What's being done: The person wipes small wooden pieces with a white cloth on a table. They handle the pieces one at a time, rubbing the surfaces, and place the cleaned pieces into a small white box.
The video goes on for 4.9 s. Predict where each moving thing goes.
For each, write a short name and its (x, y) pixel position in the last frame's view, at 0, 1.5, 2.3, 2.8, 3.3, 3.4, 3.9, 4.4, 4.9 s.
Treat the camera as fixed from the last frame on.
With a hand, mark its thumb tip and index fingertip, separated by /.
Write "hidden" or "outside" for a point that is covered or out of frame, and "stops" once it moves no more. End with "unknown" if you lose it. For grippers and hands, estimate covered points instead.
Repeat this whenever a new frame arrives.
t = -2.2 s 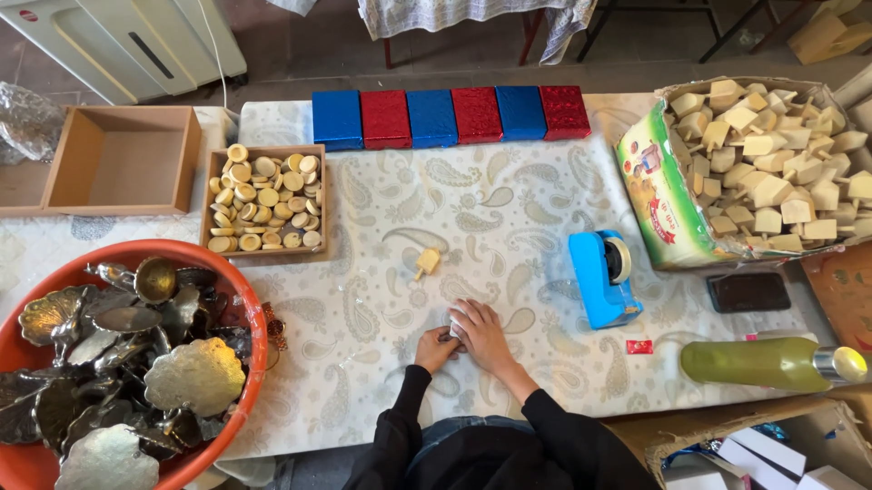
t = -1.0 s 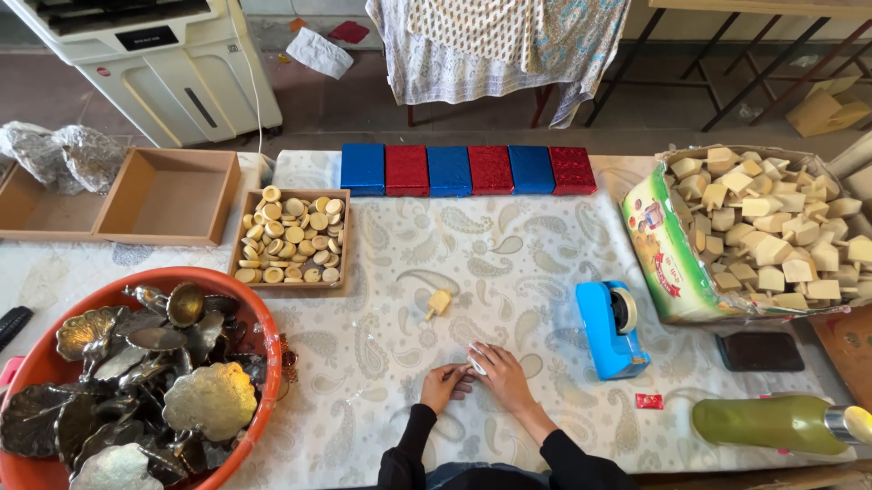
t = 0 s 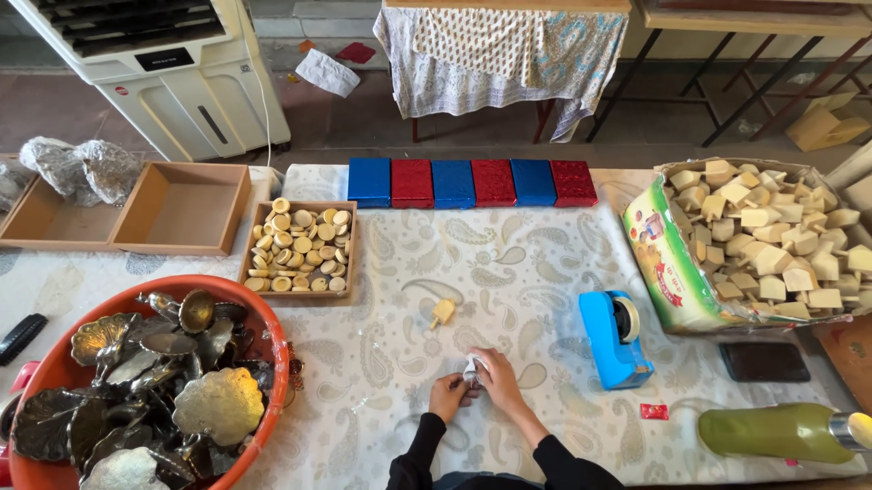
left hand: (469, 380)/(475, 381) (450, 351)/(436, 335) (535, 373)/(591, 277) (529, 476)/(599, 429) unknown

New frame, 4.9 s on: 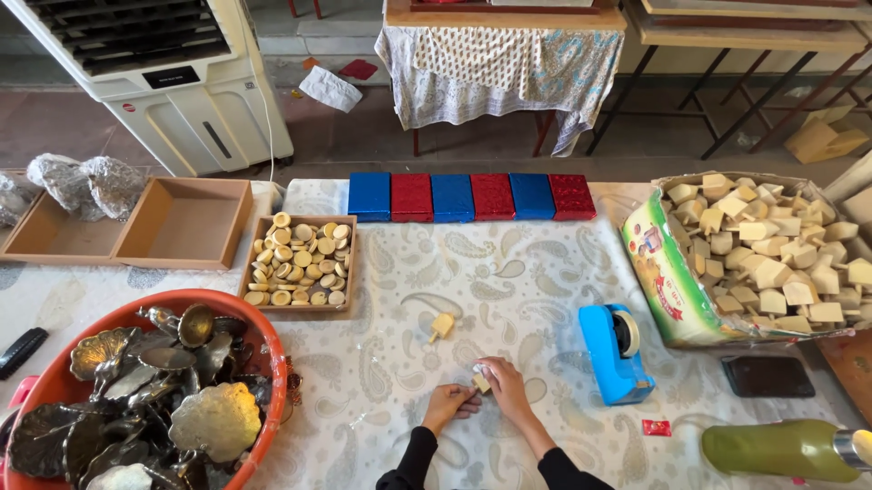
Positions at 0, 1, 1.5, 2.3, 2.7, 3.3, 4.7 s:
right hand: (484, 368)/(477, 360) (484, 383)/(477, 362) (490, 387)/(479, 365) (477, 384)/(469, 366) (483, 360)/(475, 352) (476, 385)/(466, 367) (471, 377)/(464, 362)

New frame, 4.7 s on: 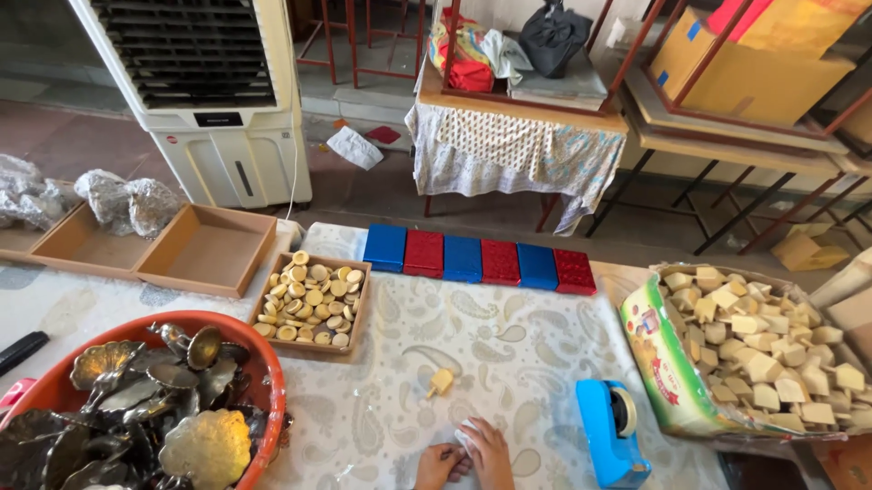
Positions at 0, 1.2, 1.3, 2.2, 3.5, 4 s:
small white cloth: (465, 437) (469, 453) (470, 451) (488, 441) (479, 432) (472, 443)
left hand: (464, 449)/(469, 452) (469, 468)/(468, 462) (469, 468)/(468, 463) (475, 465)/(476, 465) (467, 456)/(471, 459) (467, 460)/(467, 455)
right hand: (468, 443)/(462, 425) (473, 455)/(468, 436) (472, 460)/(467, 442) (492, 447)/(487, 432) (481, 434)/(474, 420) (479, 450)/(473, 427)

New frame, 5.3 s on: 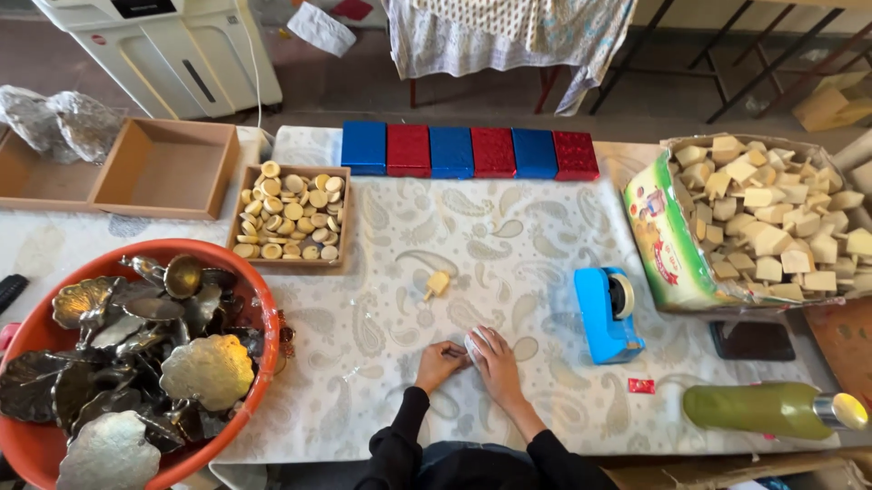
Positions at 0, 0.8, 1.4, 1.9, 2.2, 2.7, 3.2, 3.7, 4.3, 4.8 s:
small white cloth: (473, 344) (478, 338) (466, 347) (484, 334) (477, 344) (461, 351) (479, 332) (477, 322) (467, 325) (470, 345)
right hand: (479, 348)/(473, 329) (480, 338)/(475, 322) (469, 350)/(462, 334) (489, 339)/(483, 323) (484, 345)/(477, 329) (469, 351)/(462, 333) (486, 336)/(481, 319) (486, 323)/(479, 311) (475, 319)/(466, 311) (478, 344)/(470, 330)

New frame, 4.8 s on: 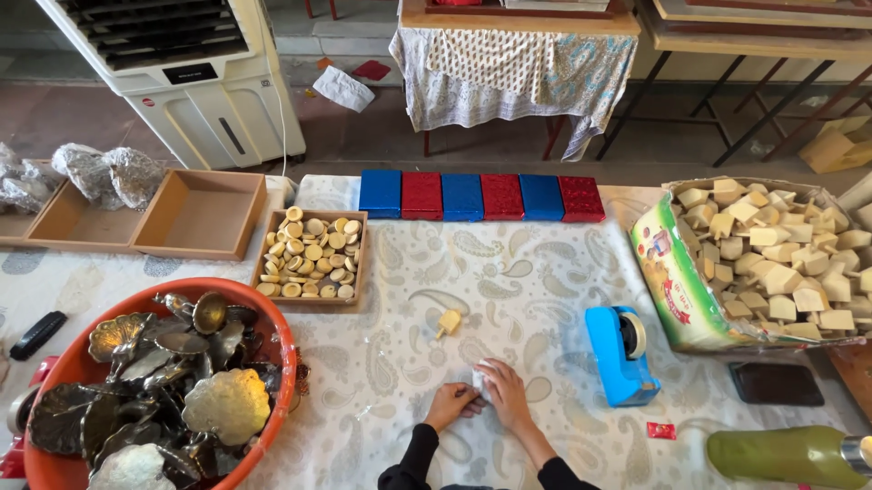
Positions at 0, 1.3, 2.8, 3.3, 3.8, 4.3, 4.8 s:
small white cloth: (480, 378) (504, 358) (487, 358) (476, 382) (475, 387) (490, 363) (474, 367)
wooden dreidel-shaped piece: hidden (479, 370) (492, 379) (492, 382) (492, 385) (492, 388) (484, 383)
right hand: (487, 377)/(479, 363) (510, 353)/(506, 345) (495, 357)/(487, 347) (481, 380)/(475, 366) (488, 383)/(482, 363) (499, 360)/(493, 350) (480, 365)/(473, 357)

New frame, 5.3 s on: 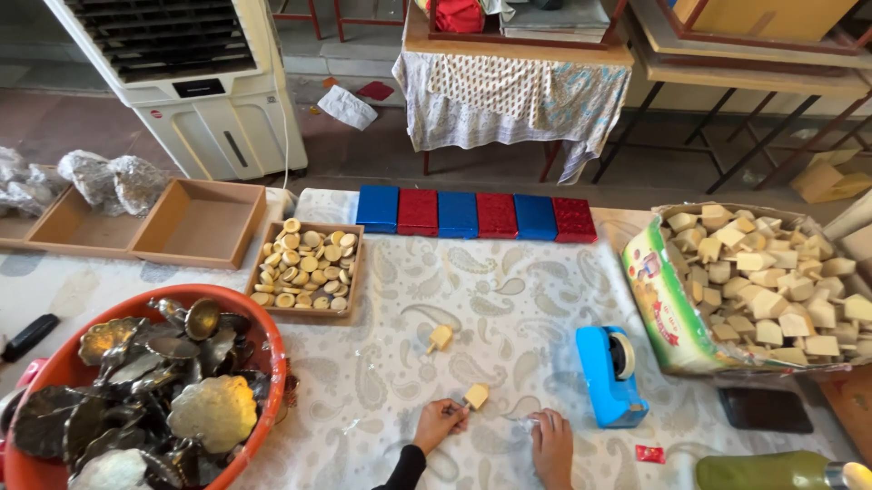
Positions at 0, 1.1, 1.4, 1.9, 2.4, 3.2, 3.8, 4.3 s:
small white cloth: (533, 421) (530, 420) (534, 421) (535, 419) (540, 418) outside outside outside
wooden dreidel-shaped piece: (476, 396) (444, 334) (442, 331) (449, 321) stops
left hand: (467, 408)/(465, 413) (430, 349)/(431, 350) (429, 345)/(431, 346) (409, 390)/(418, 397) (478, 477)/(484, 478) outside outside (489, 483)/(494, 480)
right hand: (534, 421)/(530, 412) (537, 421)/(535, 412) (537, 422)/(535, 412) (540, 420)/(537, 411) (528, 413)/(541, 413) outside outside outside

